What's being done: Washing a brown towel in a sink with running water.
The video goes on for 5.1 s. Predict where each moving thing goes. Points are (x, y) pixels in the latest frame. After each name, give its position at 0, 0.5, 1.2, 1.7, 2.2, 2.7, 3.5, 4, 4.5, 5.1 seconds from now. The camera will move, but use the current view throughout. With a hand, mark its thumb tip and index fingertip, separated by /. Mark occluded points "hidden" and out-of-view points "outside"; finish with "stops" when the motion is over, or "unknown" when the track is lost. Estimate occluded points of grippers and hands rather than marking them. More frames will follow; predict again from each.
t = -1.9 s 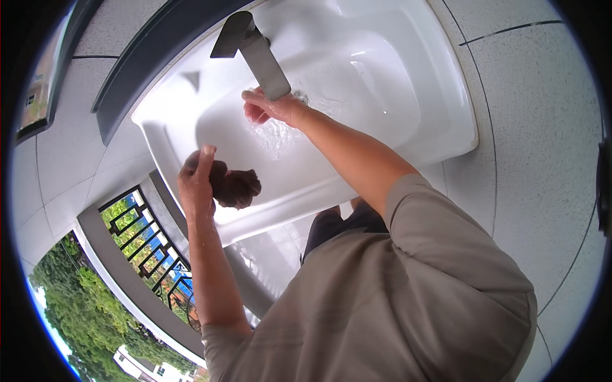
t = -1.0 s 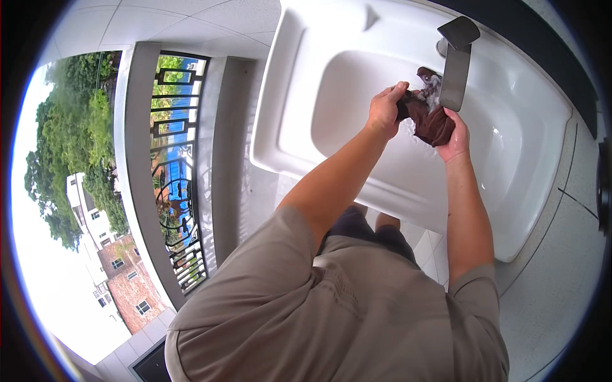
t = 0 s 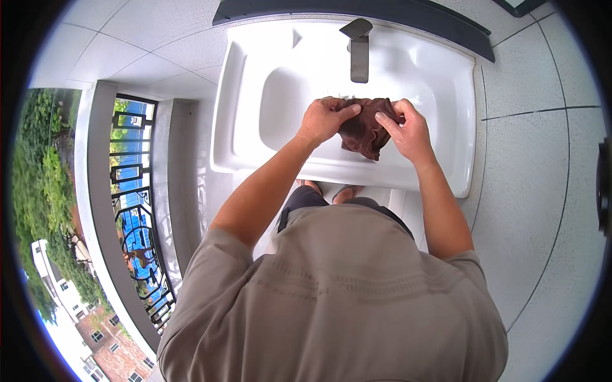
brown towel: (366, 126) (369, 122) (321, 136) (264, 133) (252, 107) (247, 71) (249, 52) (246, 66) (238, 101) (235, 101)
left hand: (361, 111)/(353, 113) (363, 134)/(343, 82) (292, 123)/(288, 115) (242, 130)/(242, 127) (229, 128)/(233, 118) (242, 88)/(237, 78) (245, 52)/(246, 47) (246, 69)/(242, 53) (226, 129)/(230, 113) (225, 126)/(230, 109)
right hand: (379, 115)/(390, 115) (370, 94)/(372, 89) (353, 118)/(360, 120) (294, 100)/(294, 94) (282, 50)/(287, 49) (247, 82)/(252, 61) (243, 62)/(247, 46) (244, 80)/(250, 60) (232, 134)/(236, 107) (230, 130)/(238, 99)

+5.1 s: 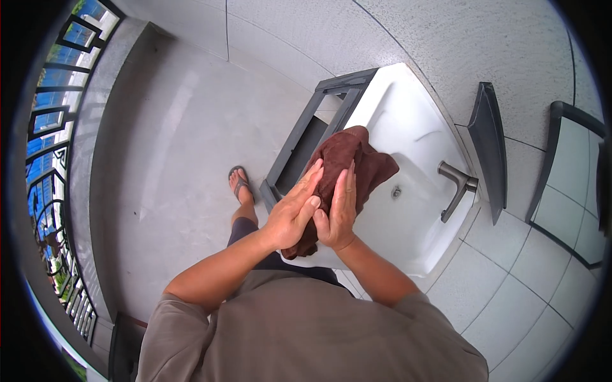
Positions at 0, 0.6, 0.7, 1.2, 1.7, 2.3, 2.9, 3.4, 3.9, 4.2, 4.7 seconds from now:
brown towel: (342, 170) (372, 114) (367, 117) (363, 122) (350, 156) (372, 113) (339, 171) (349, 155) (373, 115) (319, 182) (323, 230)
left hand: (315, 201)/(322, 170) (386, 87)/(387, 67) (374, 88)/(374, 71) (375, 94)/(371, 76) (347, 139)/(348, 112) (386, 90)/(392, 64) (341, 155)/(342, 127) (342, 154)/(342, 122) (378, 84)/(380, 66) (311, 174)/(318, 166) (288, 226)/(277, 207)
right hand: (317, 208)/(346, 169) (385, 96)/(395, 67) (379, 91)/(391, 64) (374, 105)/(389, 75) (373, 144)/(380, 141) (385, 95)/(402, 69) (345, 155)/(355, 122) (353, 149)/(374, 117) (372, 96)/(394, 69) (321, 169)/(331, 138) (285, 252)/(275, 238)

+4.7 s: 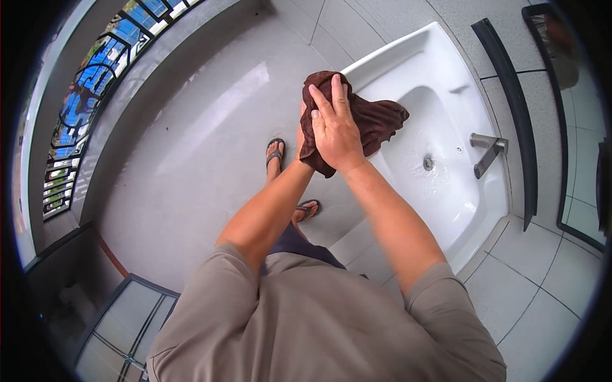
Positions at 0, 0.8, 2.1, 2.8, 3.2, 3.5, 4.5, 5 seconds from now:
brown towel: (356, 117) (406, 48) (407, 66) (414, 57) (365, 81) (353, 100) (357, 110) (365, 151)
left hand: (324, 106)/(322, 87) (408, 34)/(415, 36) (402, 46)/(408, 46) (424, 37)/(425, 31) (376, 57)/(381, 56) (336, 75)/(350, 71) (318, 134)/(312, 116) (245, 203)/(239, 191)
right hand: (313, 113)/(313, 87) (409, 38)/(419, 25) (424, 57)/(433, 61) (420, 43)/(428, 32) (370, 70)/(392, 58) (332, 96)/(354, 69) (322, 115)/(348, 87) (371, 180)/(376, 158)

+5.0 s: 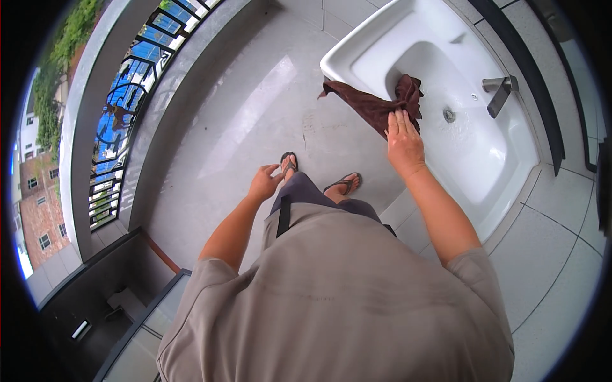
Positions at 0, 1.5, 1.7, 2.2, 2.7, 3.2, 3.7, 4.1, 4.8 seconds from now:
brown towel: (381, 107) (372, 68) (382, 77) (444, 161) (377, 71) (449, 167) (456, 194) (446, 176) (447, 172)
left hand: (283, 174)/(277, 166) (208, 187)/(207, 181) (211, 156)/(210, 147) (190, 192)/(190, 188) (211, 159)/(211, 152) (235, 140)/(237, 134) (352, 148)/(371, 135) (388, 135)/(416, 132) (397, 143)/(418, 128)
right hand: (392, 133)/(392, 112) (324, 58)/(344, 46) (341, 84)/(352, 70) (427, 177)/(444, 166) (327, 70)/(340, 57) (441, 189)/(445, 180) (435, 213)/(445, 218) (447, 199)/(446, 185) (446, 196)/(446, 183)

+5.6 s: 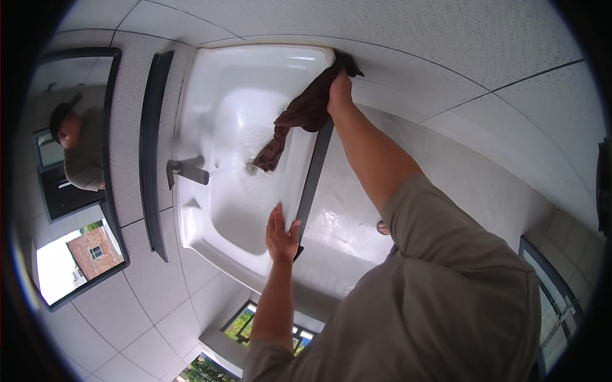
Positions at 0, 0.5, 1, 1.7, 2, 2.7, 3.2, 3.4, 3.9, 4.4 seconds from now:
brown towel: (308, 108) (300, 105) (297, 131) (300, 119) (294, 140) (301, 111) (309, 109) (303, 115) (316, 93) (296, 93)
left hand: (298, 219)/(279, 204) (299, 221)/(278, 206) (296, 224)/(276, 210) (296, 222)/(276, 209) (296, 223)/(276, 209) (301, 221)/(281, 206) (308, 222)/(287, 206) (306, 225)/(286, 209) (310, 209)/(290, 195) (304, 195)/(285, 183)
right hand: (344, 61)/(331, 62) (320, 77)/(323, 69) (319, 118)/(314, 114) (332, 81)/(319, 85) (317, 137)/(309, 137) (317, 78)/(327, 76) (327, 73)/(334, 65) (324, 72)/(326, 66) (319, 48)/(308, 40) (316, 62)/(307, 50)

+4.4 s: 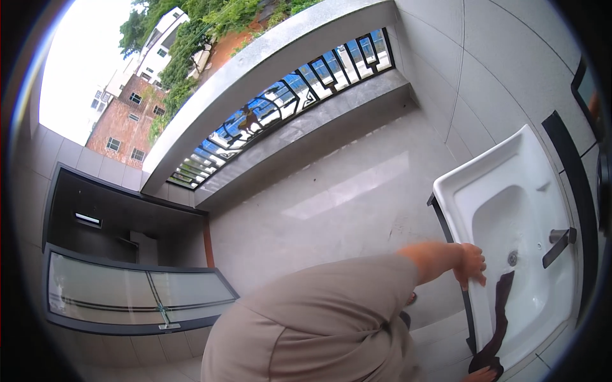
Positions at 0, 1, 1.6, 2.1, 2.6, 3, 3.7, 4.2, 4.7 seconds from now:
brown towel: (497, 334) (490, 339) (499, 321) (496, 337) (492, 330) (490, 333) (488, 337) (488, 333) (538, 292)
left hand: (464, 289)/(482, 282) (459, 288)/(479, 284) (454, 281)/(476, 275) (457, 283)/(477, 277) (455, 281)/(476, 275) (452, 275)/(473, 269) (445, 264)/(468, 263) (448, 272)/(471, 270) (442, 276)/(466, 272)
right hand: (488, 365)/(495, 368) outside (506, 344)/(510, 348) (499, 349)/(512, 344) (472, 363)/(485, 366) (475, 366)/(489, 364) (475, 362)/(483, 366) (481, 359)/(491, 363) (555, 299)/(563, 306)

